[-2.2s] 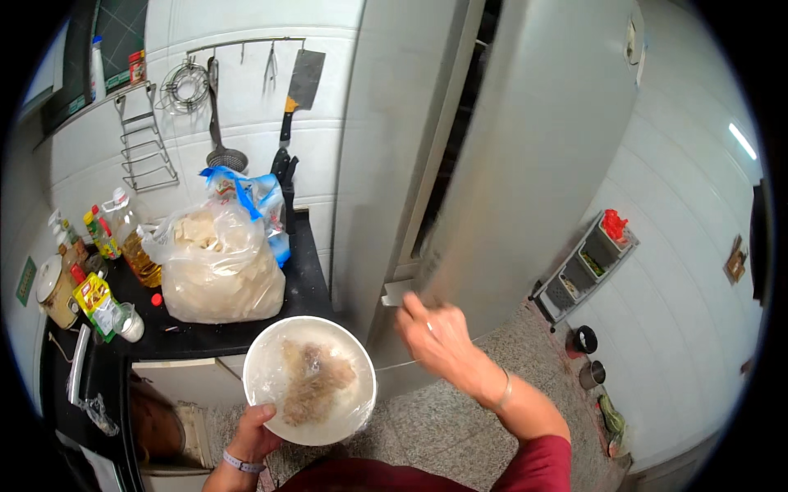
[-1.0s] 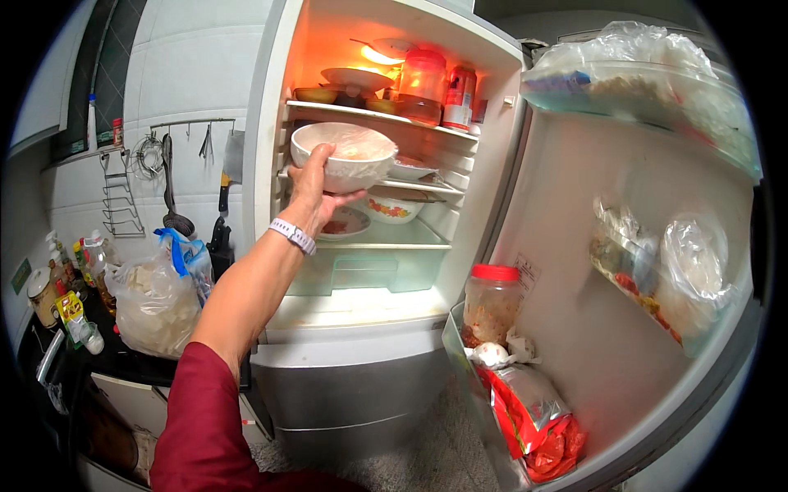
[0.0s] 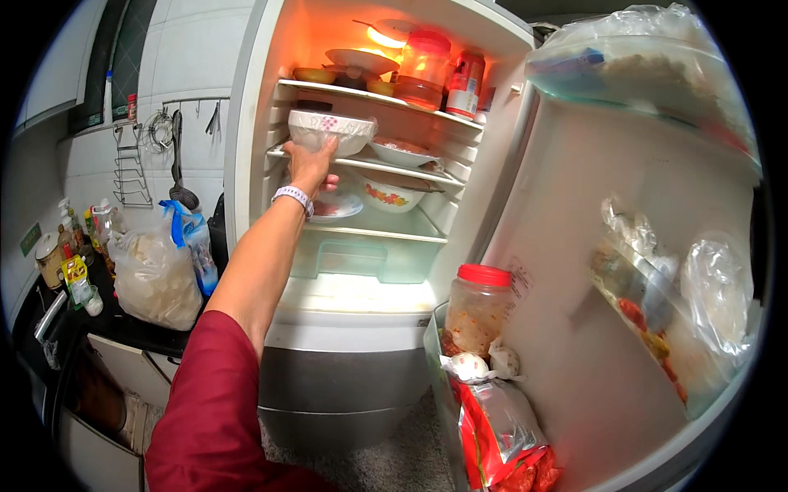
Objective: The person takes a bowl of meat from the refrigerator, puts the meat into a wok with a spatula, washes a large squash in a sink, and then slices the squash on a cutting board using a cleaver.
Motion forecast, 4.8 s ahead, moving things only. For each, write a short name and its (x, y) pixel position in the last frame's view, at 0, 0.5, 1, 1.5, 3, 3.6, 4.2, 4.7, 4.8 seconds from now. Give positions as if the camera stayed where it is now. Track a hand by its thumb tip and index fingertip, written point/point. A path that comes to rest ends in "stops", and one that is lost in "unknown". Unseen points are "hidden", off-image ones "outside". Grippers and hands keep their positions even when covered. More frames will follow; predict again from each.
gray refrigerator door: (609, 271) (609, 271) (431, 362) hidden hidden hidden hidden hidden hidden
left hand: (334, 141)/(297, 147) (326, 216)/(312, 180) (175, 428)/(178, 414) (117, 470)/(117, 463) unknown
right hand: outside outside outside (258, 324)/(269, 318) unknown

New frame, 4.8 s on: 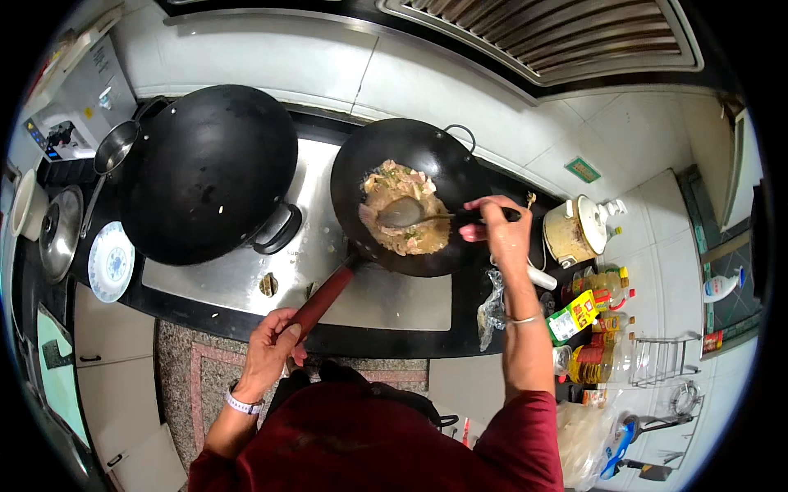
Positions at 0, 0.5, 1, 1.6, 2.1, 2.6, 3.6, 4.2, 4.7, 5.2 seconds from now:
metal spatula with black handle: (446, 215) (475, 218) (449, 205) (464, 194) (428, 184) (418, 177) (451, 176) (469, 212) (447, 186) (441, 194)
left hand: (296, 327)/(301, 315) (296, 328)/(300, 315) (295, 326)/(299, 313) (295, 325)/(299, 314) (297, 328)/(301, 315) (296, 333)/(301, 318) (297, 330)/(300, 316) (300, 328)/(304, 315) (294, 322)/(297, 311) (283, 316)/(287, 307)
right hand: (488, 201)/(475, 207) (516, 198)/(503, 204) (497, 184)/(482, 192) (500, 177)/(488, 183) (448, 178)/(446, 176) (440, 167)/(438, 168) (487, 155)/(474, 163) (515, 172)/(504, 191) (470, 188)/(466, 187) (477, 169)/(467, 178)

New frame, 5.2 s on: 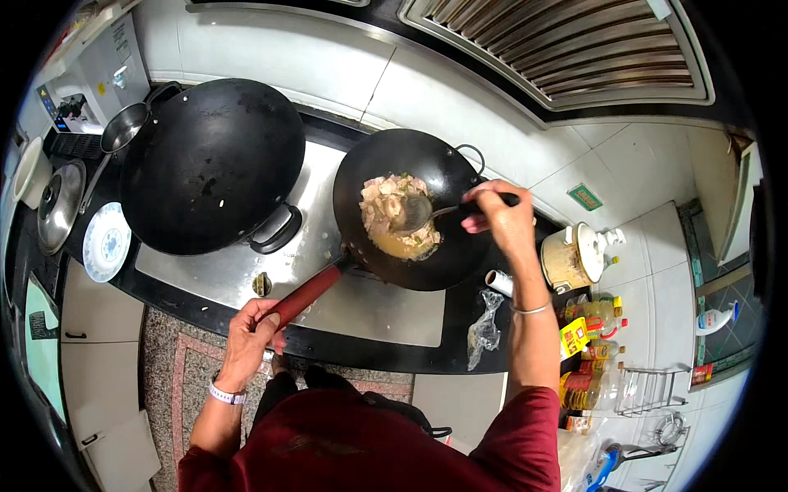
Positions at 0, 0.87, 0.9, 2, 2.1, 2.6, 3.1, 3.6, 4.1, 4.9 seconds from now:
black wok with red handle: (412, 209) (412, 212) (412, 211) (402, 213) (396, 210) (396, 210) (396, 210) hidden hidden hidden
metal spatula with black handle: (447, 210) (453, 199) (453, 198) (476, 185) (434, 167) (104, 275) (125, 250) (132, 239) (98, 272) (98, 272)
left hand: (275, 316)/(280, 307) (278, 313)/(282, 305) (278, 314)/(282, 305) (262, 315)/(264, 298) (243, 325)/(249, 309) (136, 412)/(144, 407) (127, 434)/(133, 431) (109, 416)/(117, 414) (114, 451)/(116, 448) unknown
right hand: (485, 189)/(473, 198) (487, 164)/(477, 176) (488, 162)/(478, 174) (570, 172)/(555, 171) (572, 170)/(550, 166) (181, 248)/(177, 245) (180, 225)/(177, 222) (191, 225)/(185, 225) (155, 282)/(162, 293) unknown

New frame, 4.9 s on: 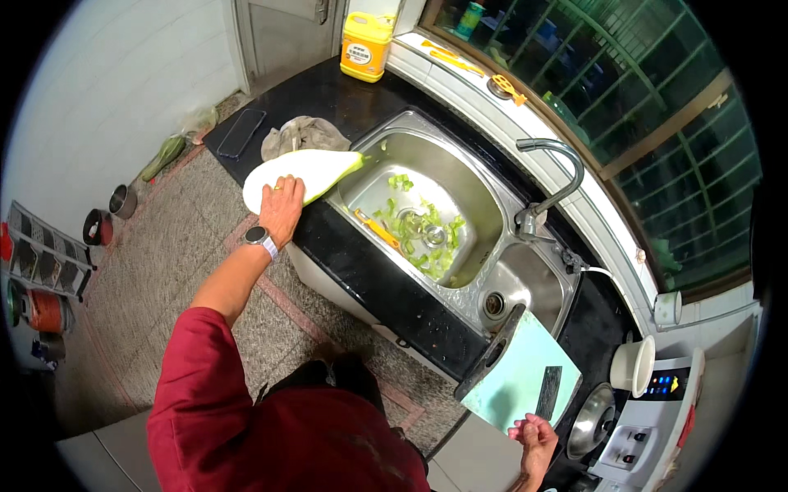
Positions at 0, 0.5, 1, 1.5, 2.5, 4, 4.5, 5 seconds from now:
large pale green squash: (298, 176) (304, 179) (359, 194) (440, 195) (444, 206) (471, 185) (460, 187) (471, 181)
left hand: (291, 202)/(297, 181) (276, 212)/(294, 186) (338, 215)/(340, 191) (426, 202)/(427, 192) (427, 204)/(431, 204) (466, 178)/(459, 181) (447, 181)/(451, 182) (458, 172)/(462, 178)
right hand: (529, 424)/(527, 418) (520, 309)/(514, 304) (537, 242)/(545, 239) (529, 245)/(534, 246) (447, 173)/(469, 172) (478, 192)/(478, 189) (456, 164)/(466, 168) (494, 199)/(488, 204)

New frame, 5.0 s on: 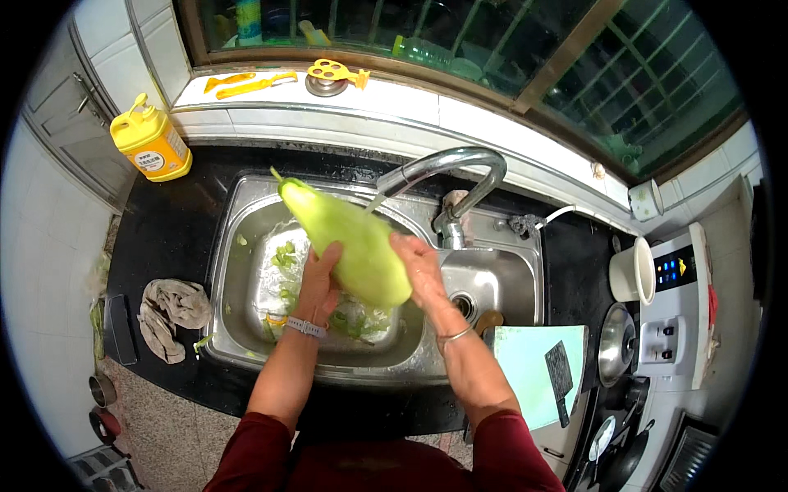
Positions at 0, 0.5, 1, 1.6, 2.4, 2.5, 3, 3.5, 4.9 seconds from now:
large pale green squash: (350, 246) (345, 264) (356, 272) (307, 249) (312, 294) (343, 317) (504, 390) (507, 382) (519, 384)
dark cleaver: (559, 376) (559, 376) (559, 376) (559, 376) (559, 376) (559, 376) (551, 370) (575, 390) (561, 372)
left hand: (328, 240)/(341, 231) (324, 226)/(345, 224) (310, 218)/(325, 223) (247, 217)/(258, 218) (319, 258)/(311, 247) (364, 300)/(359, 280) (535, 395)/(531, 367) (536, 385)/(532, 354) (536, 392)/(556, 376)
right hand: (391, 241)/(389, 245) (337, 277)/(356, 233) (361, 271)/(367, 263) (407, 254)/(407, 248) (495, 338)/(497, 325) (525, 372)/(530, 359) (546, 406)/(555, 391) (561, 422)/(565, 414) (556, 410)/(556, 410)

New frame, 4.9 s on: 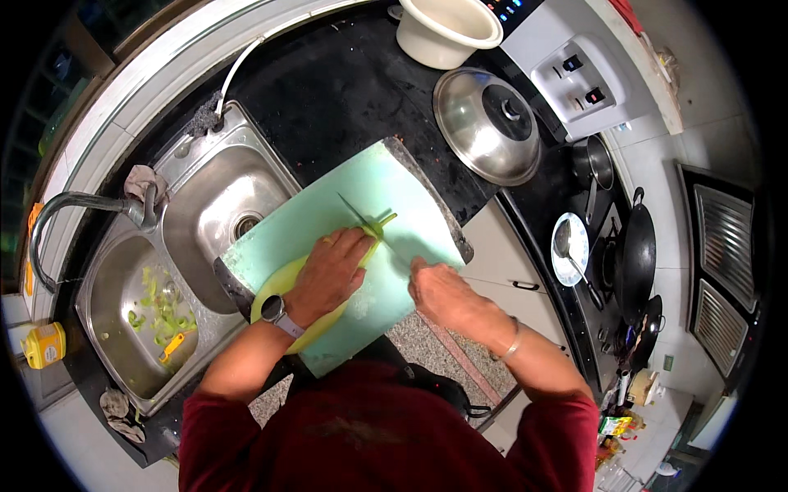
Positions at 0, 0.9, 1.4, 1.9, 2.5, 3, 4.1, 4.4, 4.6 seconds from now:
dark cleaver: (376, 231) (357, 256) (349, 252) (374, 214) (364, 261) (389, 230) (411, 285) (445, 279) (443, 274)
left hand: (361, 277)/(373, 241) (344, 299)/(332, 254) (344, 292)/(342, 250) (345, 288)/(339, 236) (349, 289)/(342, 250) (346, 313)/(347, 258) (351, 276)/(332, 222) (352, 270)/(340, 227) (346, 289)/(344, 227)
right hand: (418, 282)/(421, 279) (396, 311)/(398, 277) (372, 313)/(381, 279) (374, 276)/(392, 248) (415, 314)/(413, 280) (429, 280)/(429, 268) (403, 325)/(406, 331) (432, 323)/(430, 329) (436, 322)/(429, 325)

